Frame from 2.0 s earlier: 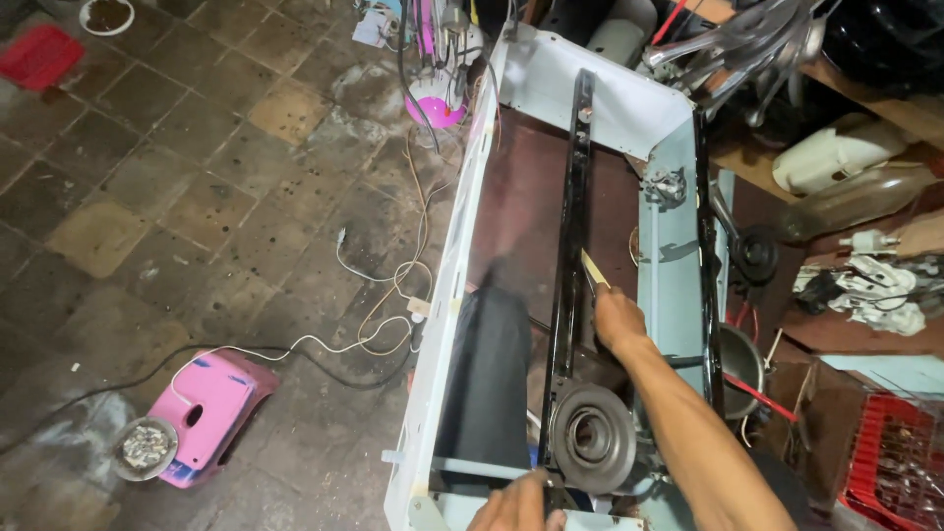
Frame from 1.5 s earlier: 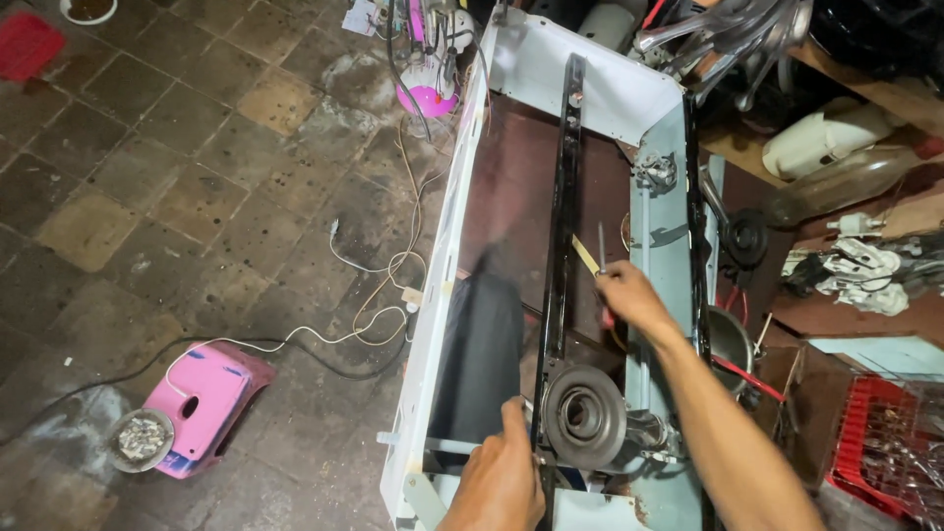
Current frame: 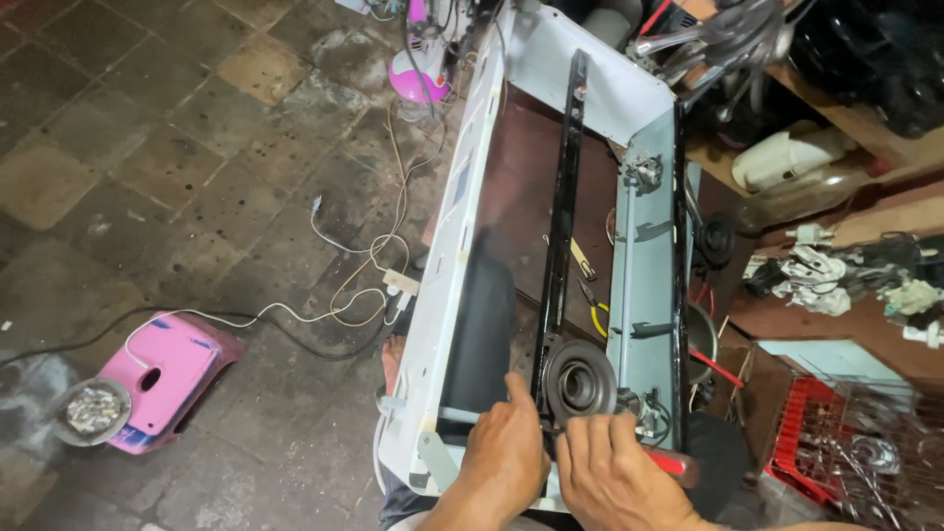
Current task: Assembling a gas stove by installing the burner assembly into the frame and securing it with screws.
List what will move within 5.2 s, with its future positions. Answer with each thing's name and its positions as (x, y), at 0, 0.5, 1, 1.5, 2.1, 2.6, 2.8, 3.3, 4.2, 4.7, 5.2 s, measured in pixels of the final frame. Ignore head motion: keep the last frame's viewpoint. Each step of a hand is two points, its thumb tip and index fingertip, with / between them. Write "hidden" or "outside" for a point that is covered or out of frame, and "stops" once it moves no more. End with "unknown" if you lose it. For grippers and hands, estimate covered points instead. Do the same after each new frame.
white metal gas stove frame: (549, 265) (537, 273) (534, 266) (536, 268) (530, 268) (531, 268) (529, 269) (529, 267) (534, 266) (550, 269) (553, 270)
red-handled screwdriver: (656, 462) (659, 446) (657, 452) (663, 455) (660, 463) (666, 461) (641, 453) (628, 447) (654, 433) (667, 426) (605, 349)
left hand: (520, 447)/(514, 389) (531, 410)/(547, 413) (515, 385)/(528, 397) (507, 382)/(520, 396) (499, 375)/(526, 398) (500, 365)/(497, 402) (501, 367)/(504, 410) (492, 365)/(542, 401) (526, 378)/(528, 395) (553, 365)/(534, 354) (543, 347)/(546, 343)
right hand: (565, 451)/(593, 452) (564, 446)/(592, 459) (558, 441)/(585, 459) (563, 447)/(586, 457) (559, 440)/(571, 451) (567, 451)/(580, 451) (542, 451)/(559, 439) (539, 449)/(553, 436) (616, 385)/(615, 378) (659, 388)/(634, 344) (645, 377)/(603, 343)

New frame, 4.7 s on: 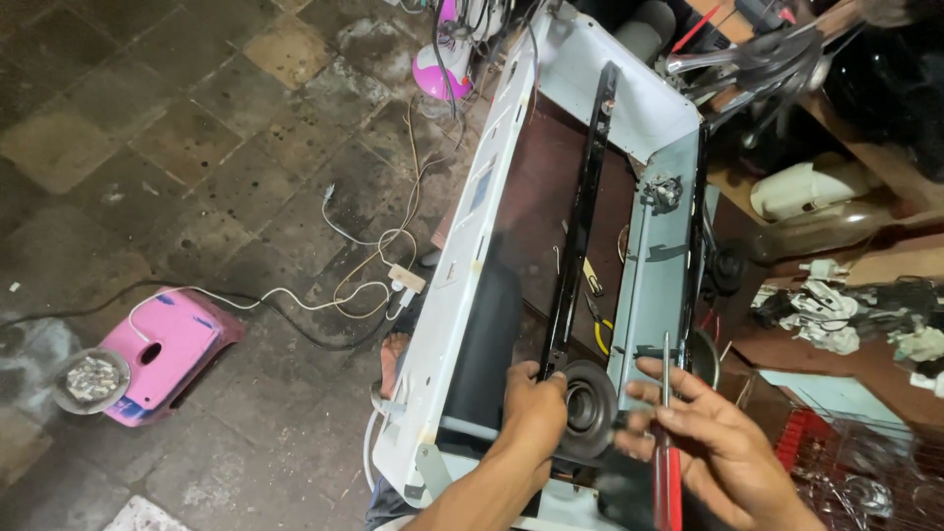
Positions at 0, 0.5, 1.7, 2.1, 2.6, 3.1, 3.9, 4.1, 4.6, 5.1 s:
red-handled screwdriver: (665, 450) (609, 366) (587, 355) (592, 358) (597, 357) (586, 354) (601, 357) (584, 356) (583, 357) (600, 357)
left hand: (555, 377)/(536, 363) (546, 357)/(550, 353) (550, 368)/(541, 341) stops
right hand: (661, 411)/(639, 363) (647, 399)/(608, 360) (630, 365)/(631, 370) (613, 361)/(639, 353) (618, 408)/(627, 350) (648, 361)/(614, 341) (604, 398)/(622, 341) (631, 377)/(622, 362) (627, 368)/(621, 363) (641, 393)/(619, 347)

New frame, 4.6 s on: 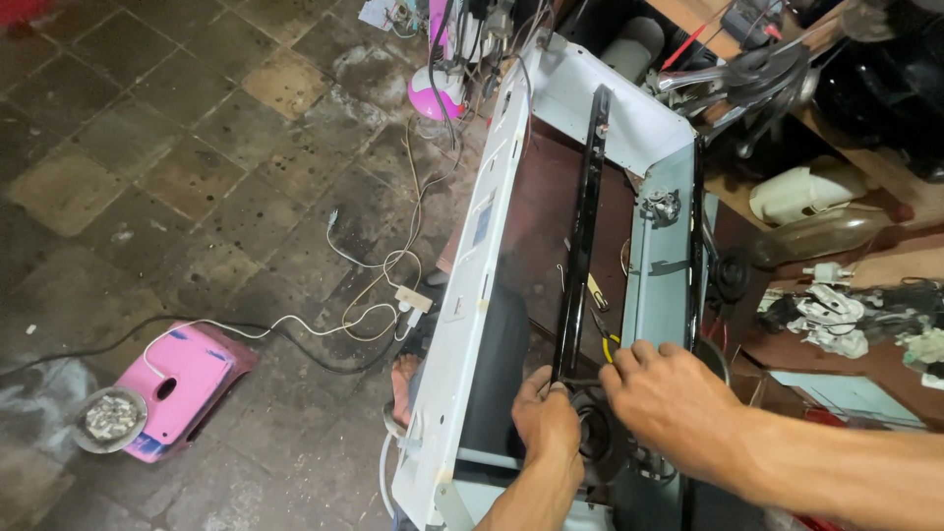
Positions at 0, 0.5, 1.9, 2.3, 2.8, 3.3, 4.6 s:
white metal gas stove frame: (563, 292) (565, 293) (567, 288) (568, 291) (566, 291) (567, 290) (575, 307)
red-handled screwdriver: (590, 383) (607, 384) (601, 386) (602, 387) (587, 385) (682, 379) (588, 386)
right hand: (634, 394)/(628, 389) (649, 419)/(625, 373) (626, 398)/(643, 397) (675, 409)/(625, 372) (636, 405)/(619, 385) (606, 394)/(597, 389) (625, 385)/(622, 400)

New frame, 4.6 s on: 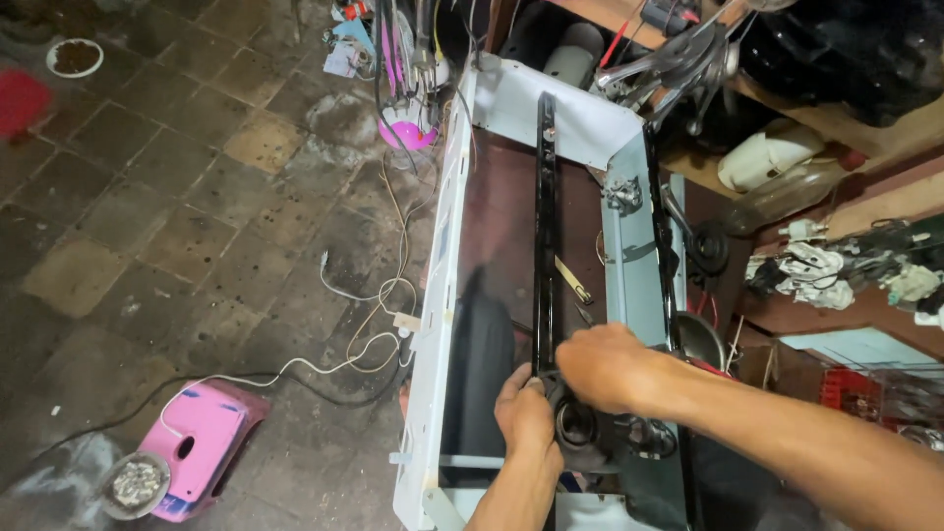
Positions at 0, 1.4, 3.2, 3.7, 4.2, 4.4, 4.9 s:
white metal gas stove frame: (538, 302) (554, 300) (559, 280) (552, 286) (561, 298) stops
round metal burner assembly: (578, 423) (574, 422) (562, 417) (555, 418) (571, 419) stops
red-handled screwdriver: (558, 375) (644, 505) hidden hidden (610, 476) (604, 489) (606, 478)
left hand: (538, 385)/(529, 365) (512, 435)/(530, 451) (563, 471)/(562, 465) (557, 491)/(556, 463) unknown
right hand: (591, 368)/(591, 383) (560, 500)/(549, 477) unknown

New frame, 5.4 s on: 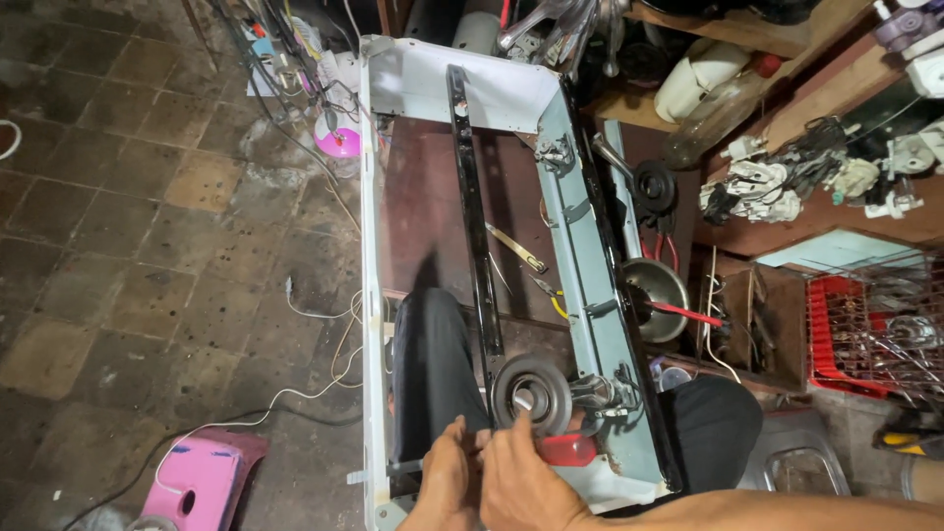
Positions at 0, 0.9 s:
right hand: (492, 472)/(503, 449) (484, 462)/(477, 427)

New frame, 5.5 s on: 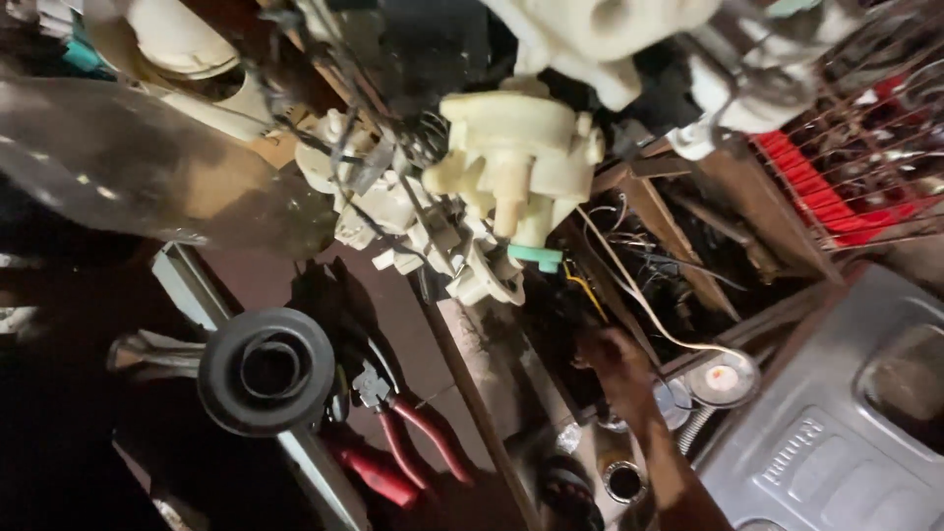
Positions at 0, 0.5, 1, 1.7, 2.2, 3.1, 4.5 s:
right hand: (587, 348)/(584, 341) outside/(713, 525) unknown

